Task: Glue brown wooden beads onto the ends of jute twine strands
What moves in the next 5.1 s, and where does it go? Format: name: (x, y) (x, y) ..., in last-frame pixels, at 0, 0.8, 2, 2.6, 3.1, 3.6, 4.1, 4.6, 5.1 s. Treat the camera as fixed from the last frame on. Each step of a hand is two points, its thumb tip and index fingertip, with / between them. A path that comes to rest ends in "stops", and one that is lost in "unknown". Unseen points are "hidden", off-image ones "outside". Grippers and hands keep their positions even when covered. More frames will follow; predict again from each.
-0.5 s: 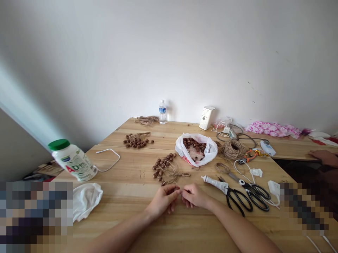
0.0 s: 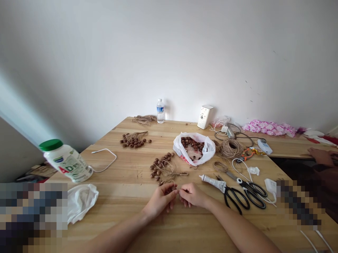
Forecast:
left hand: (179, 190)/(178, 186) (180, 191)/(178, 187) (171, 182)/(174, 187) (172, 183)/(176, 186) (178, 190)/(178, 187) (177, 191)/(178, 190) (179, 194)/(177, 184) (148, 167)/(151, 165) (152, 184)/(159, 187)
right hand: (178, 192)/(183, 199) (178, 192)/(182, 199) (177, 191)/(182, 200) (177, 191)/(182, 200) (177, 192)/(182, 199) (176, 191)/(182, 199) (180, 182)/(180, 193) (174, 169)/(174, 170) (180, 185)/(177, 187)

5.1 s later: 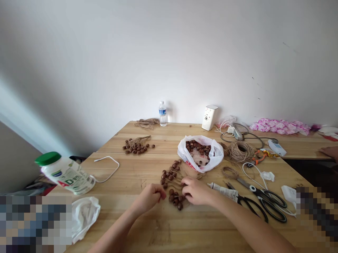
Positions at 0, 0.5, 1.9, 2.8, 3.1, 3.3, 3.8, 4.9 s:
jute twine bunch with brown beads: (175, 184) (177, 178) (188, 188) (185, 185) (185, 185) (185, 185) (186, 188) (186, 189)
left hand: (157, 195)/(164, 198) (162, 188)/(174, 182) (176, 206)/(189, 199) (174, 205)/(182, 186) (175, 203)/(182, 186) (175, 202)/(183, 188) (173, 208)/(179, 209) (181, 216)/(178, 224)
right hand: (187, 194)/(183, 197) (178, 192)/(174, 189) (202, 179)/(198, 179) (183, 212)/(183, 206) (181, 212)/(183, 207) (184, 209)/(184, 205) (196, 210)/(196, 207) (197, 169)/(192, 166)

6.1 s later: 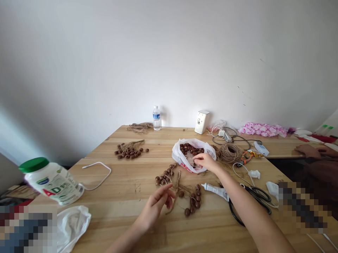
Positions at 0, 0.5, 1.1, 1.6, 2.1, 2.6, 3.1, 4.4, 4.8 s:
hollow brown wooden bead: (194, 160) (173, 197) (174, 196) (170, 194) (174, 195) (175, 201) (176, 202) (175, 203) (175, 204)
hollow brown wooden bead: hidden hidden hidden hidden (184, 183) (178, 196) (179, 198) (178, 201) (178, 202)
left hand: (168, 192)/(173, 185) (174, 199)/(178, 189) (171, 197)/(174, 191) (171, 197)/(173, 188) (173, 199)/(175, 190) (175, 205)/(176, 195) (176, 207)/(177, 197) (175, 209)/(178, 199) (177, 209)/(179, 203)
right hand: (194, 162)/(192, 162) (175, 198)/(177, 196) (190, 153)/(190, 153) (183, 156)/(183, 153) (187, 188)/(183, 180) (181, 202)/(175, 197) (183, 202)/(176, 198) (180, 206)/(175, 203) (179, 206)/(175, 205)

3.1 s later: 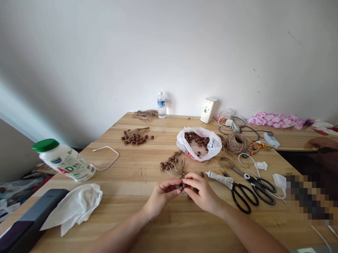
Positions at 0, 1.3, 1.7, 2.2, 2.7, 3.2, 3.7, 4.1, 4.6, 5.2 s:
left hand: (180, 192)/(181, 183) (179, 194)/(182, 185) (181, 194)/(183, 189) (181, 187)/(184, 187) (182, 189)/(185, 191) (173, 186)/(179, 184) (166, 181)/(169, 185) (174, 183)/(177, 179) (180, 190)/(182, 185) (179, 189)/(180, 183)
right hand: (187, 188)/(180, 184) (184, 191)/(179, 188) (183, 191)/(179, 190) (182, 190)/(180, 187) (183, 191)/(178, 187) (185, 185)/(181, 184) (186, 186)/(184, 184) (186, 185)/(184, 183) (183, 187)/(184, 186) (217, 178)/(213, 174)

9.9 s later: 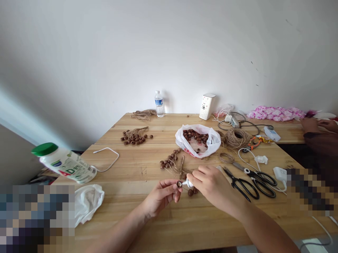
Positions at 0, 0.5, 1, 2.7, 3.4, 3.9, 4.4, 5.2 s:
white glue tube: (198, 183) (198, 183) (197, 184) (220, 173) stops
hollow brown wooden bead: (179, 184) (180, 184) (179, 184) (168, 171) (169, 174) (170, 172) (170, 173) (171, 175)
left hand: (177, 186)/(181, 183) (177, 186)/(181, 183) (177, 185)/(181, 183) (167, 172)/(169, 172) (168, 174)/(171, 174) (169, 173)/(172, 174) (170, 174)/(173, 174) (172, 176)/(174, 177)
right hand: (194, 178)/(191, 179) (193, 180)/(191, 181) (194, 180)/(191, 180) (184, 184)/(183, 182) (175, 186)/(173, 187) (177, 177)/(175, 178) (179, 176)/(176, 177) (179, 176)/(178, 179)

